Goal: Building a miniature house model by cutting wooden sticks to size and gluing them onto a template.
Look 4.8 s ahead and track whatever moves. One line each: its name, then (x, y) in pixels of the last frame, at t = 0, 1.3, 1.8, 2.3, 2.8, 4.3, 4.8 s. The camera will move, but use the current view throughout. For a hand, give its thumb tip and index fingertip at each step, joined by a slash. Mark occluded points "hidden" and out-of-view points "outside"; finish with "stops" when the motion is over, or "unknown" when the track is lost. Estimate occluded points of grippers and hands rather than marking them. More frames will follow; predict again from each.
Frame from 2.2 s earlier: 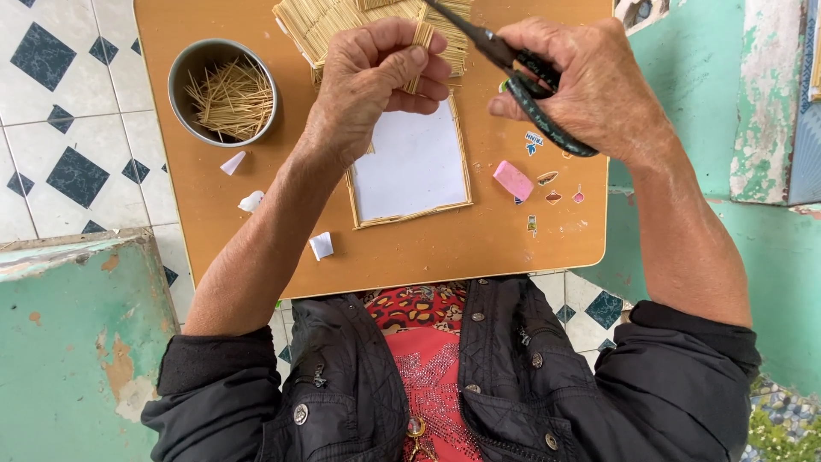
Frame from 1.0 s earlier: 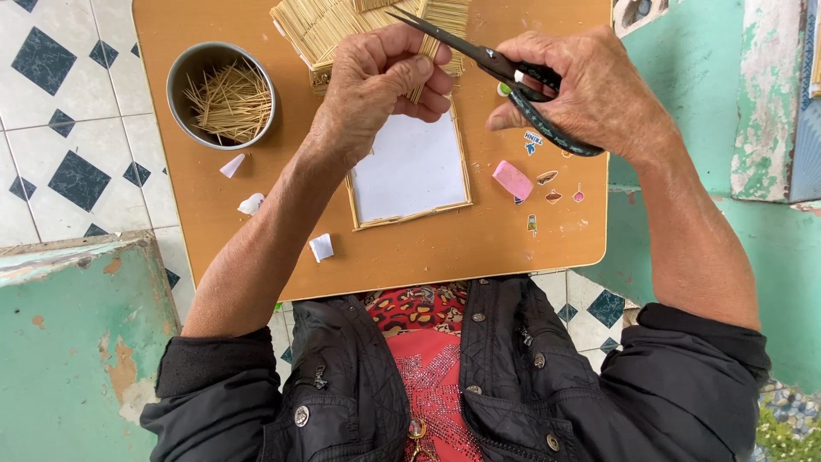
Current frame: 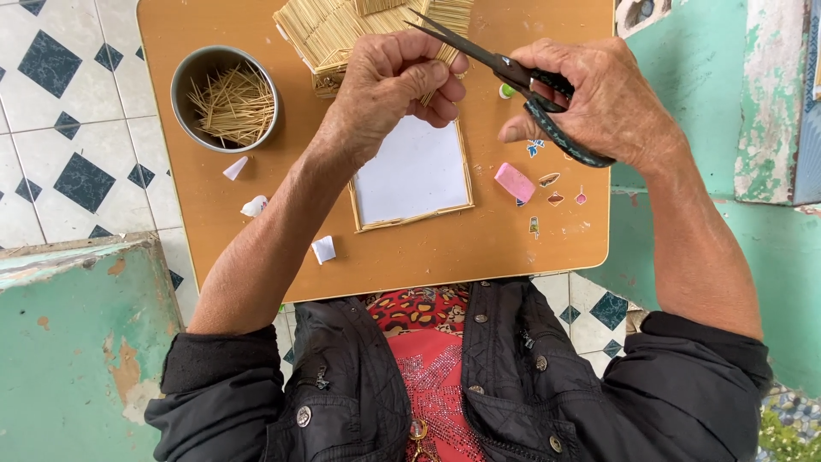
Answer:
black scissors: (513, 72) (539, 71) (613, 91) (581, 96) (569, 78) stops
small bundle of wooden sticks: (437, 71) (477, 66) (424, 77) (390, 148) (376, 128) (397, 164) (380, 173)
left hand: (443, 71)/(460, 74) (482, 71)/(496, 76) (425, 85)/(444, 84) (395, 153)/(407, 150) (380, 134)/(393, 126) (401, 166)/(409, 170) (384, 172)/(389, 171)
right hand: (499, 137)/(504, 72) (502, 103)/(536, 79) (600, 139)/(628, 76) (571, 135)/(604, 102) (560, 119)/(587, 91) (408, 154)/(414, 161) (411, 175)/(418, 181)

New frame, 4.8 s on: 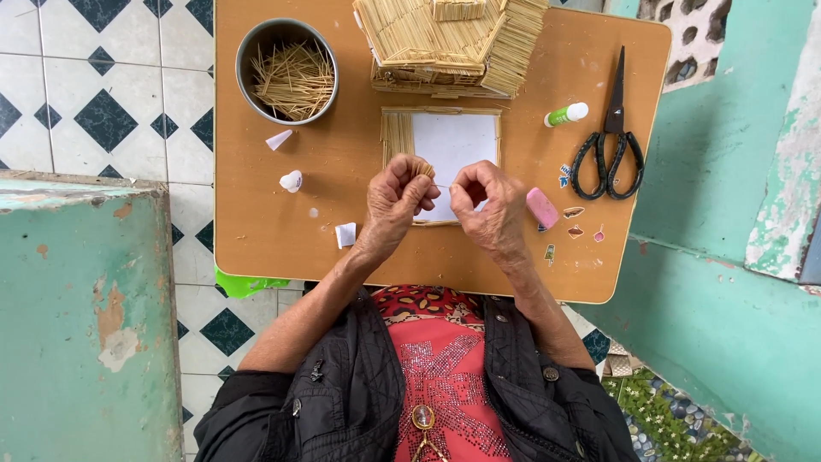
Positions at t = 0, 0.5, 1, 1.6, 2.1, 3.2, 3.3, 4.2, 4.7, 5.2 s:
small bundle of wooden sticks: (423, 175) (423, 178) (386, 164) (373, 165) stops
thin wooden stick: (441, 186) (436, 195) (444, 175) (420, 137) (421, 128) (417, 132) stops
left hand: (428, 174)/(432, 174) (430, 178)/(433, 179) (388, 165)/(391, 164) (376, 165)/(378, 163) stops
right hand: (453, 182)/(459, 189) (446, 189)/(450, 196) (453, 180)/(462, 194) (424, 142)/(434, 156) (423, 142)/(432, 155) (433, 144)/(431, 143) (433, 146)/(429, 144) (431, 147)/(422, 150) (430, 142)/(420, 142) (423, 135)/(411, 110)

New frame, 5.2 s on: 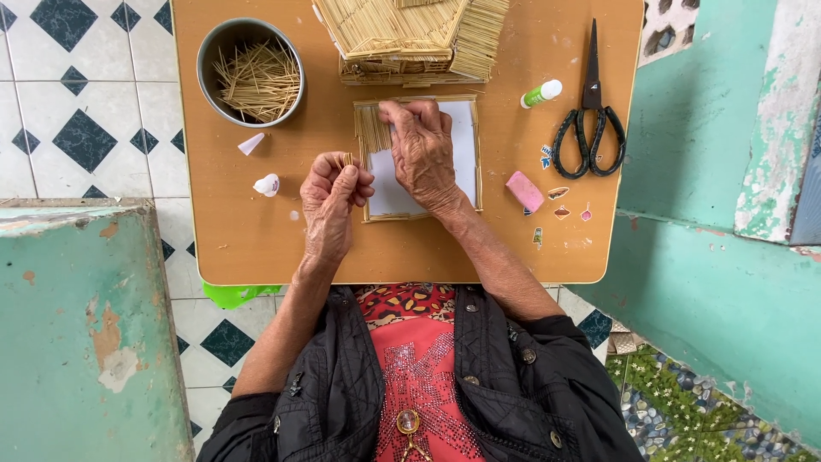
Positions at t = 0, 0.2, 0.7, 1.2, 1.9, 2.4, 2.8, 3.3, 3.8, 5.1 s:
small bundle of wooden sticks: (350, 163) (351, 162) (343, 159) (361, 168) (392, 174) (383, 175) (365, 160) (358, 149) (334, 147) (337, 152)
thin wooden stick: hidden hidden hidden hidden hidden (401, 180) (395, 165) (396, 165) (397, 121) (394, 125)
left hand: (351, 164)/(354, 162) (353, 164)/(355, 163) (345, 163)/(348, 161) (362, 170)/(365, 168) (392, 173)/(401, 175) (383, 173)/(390, 177) (363, 159)/(369, 159) (358, 146)/(363, 147) (336, 150)/(340, 149) (337, 154)/(342, 153)
right hand: (396, 128)/(381, 103) (397, 129)/(383, 103) (397, 126)/(382, 107) (387, 142)/(377, 135) (400, 161)/(404, 168) (407, 171)/(415, 180) (412, 162)/(417, 172) (410, 169)/(416, 181) (405, 141)/(413, 150) (420, 136)/(400, 129)

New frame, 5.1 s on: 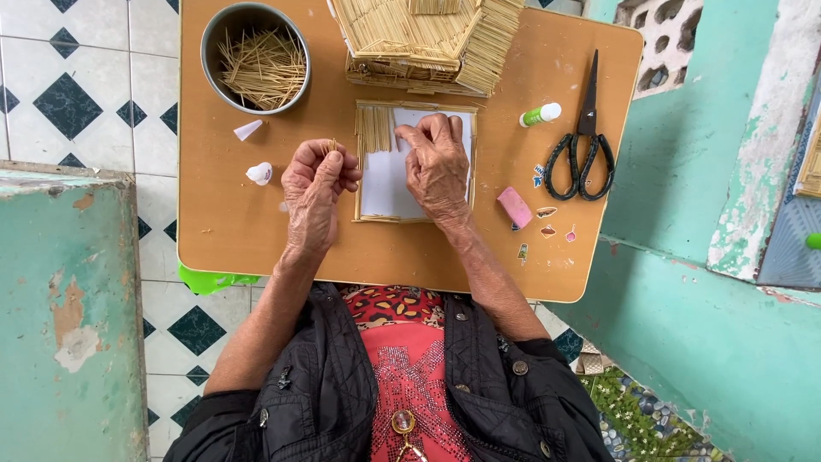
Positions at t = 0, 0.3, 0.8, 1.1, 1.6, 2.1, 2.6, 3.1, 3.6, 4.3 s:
small bundle of wooden sticks: (335, 149) (333, 150) (334, 150) (335, 152) (341, 155) (350, 157) stops
left hand: (335, 151)/(340, 151) (335, 151)/(339, 152) (335, 152)/(339, 152) (336, 153)/(341, 154) (343, 159)/(347, 158) (350, 160)/(356, 160) stops
right hand: (419, 143)/(401, 134) (416, 143)/(398, 134) (413, 143)/(398, 136) (417, 148)/(403, 143) (415, 153)/(399, 148) (418, 154)/(402, 150) (416, 152)/(401, 152) (413, 150)/(397, 146) (413, 147)/(398, 136) (412, 149)/(397, 138)

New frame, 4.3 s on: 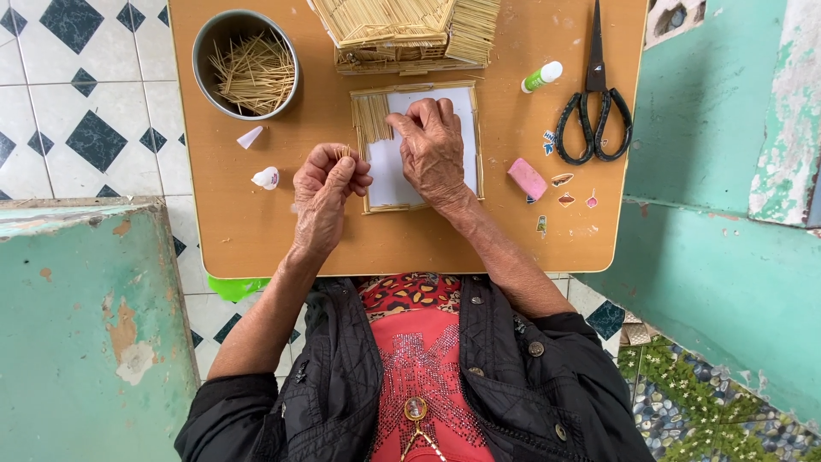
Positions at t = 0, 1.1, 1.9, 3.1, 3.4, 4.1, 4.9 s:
small bundle of wooden sticks: (346, 154) (365, 155) (405, 152) (394, 208) (406, 169) (418, 78) (404, 90)
left hand: (347, 156)/(354, 156) (366, 160)/(372, 160) (408, 156)/(417, 159) (378, 198)/(389, 208) (407, 173)/(415, 176) (400, 83)/(388, 104) (402, 95)/(404, 108)
right hand: (409, 130)/(391, 121) (395, 130)/(378, 125) (414, 138)/(415, 137) (391, 204)/(399, 206) (409, 165)/(413, 163) (421, 85)/(429, 87) (421, 96)/(425, 100)

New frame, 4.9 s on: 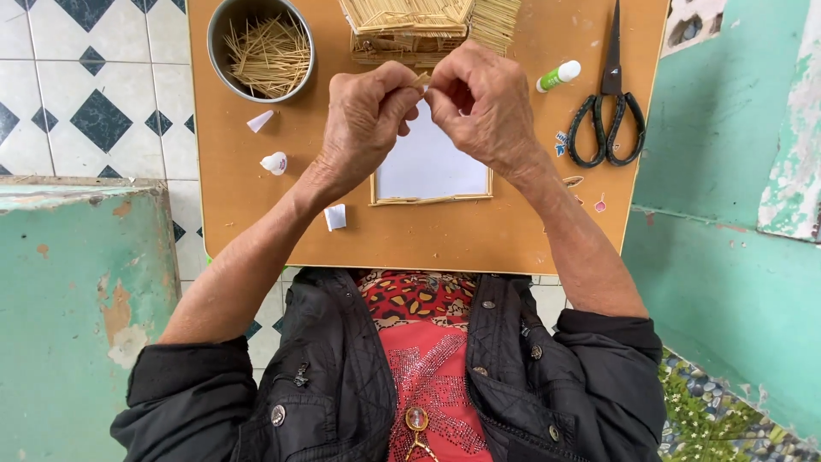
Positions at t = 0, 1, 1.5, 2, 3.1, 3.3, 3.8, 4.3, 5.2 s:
small bundle of wooden sticks: (419, 82) (379, 99) (362, 106) (365, 131) (374, 127) (374, 125) stops
thin wooden stick: (427, 85) (404, 109) stops
left hand: (416, 87)/(418, 100) (405, 34)/(397, 67) (361, 112)/(369, 123) (364, 133)/(369, 144) (373, 132)/(379, 139) (374, 130)/(380, 137) (372, 125)/(378, 134) stops
right hand: (436, 89)/(440, 93) (418, 127)/(427, 136) (414, 119)/(420, 133) (413, 120)/(418, 134) (405, 122)/(418, 135) (404, 121)/(418, 136) (413, 113)/(417, 124) (411, 107)/(404, 107) (414, 116)/(407, 122)

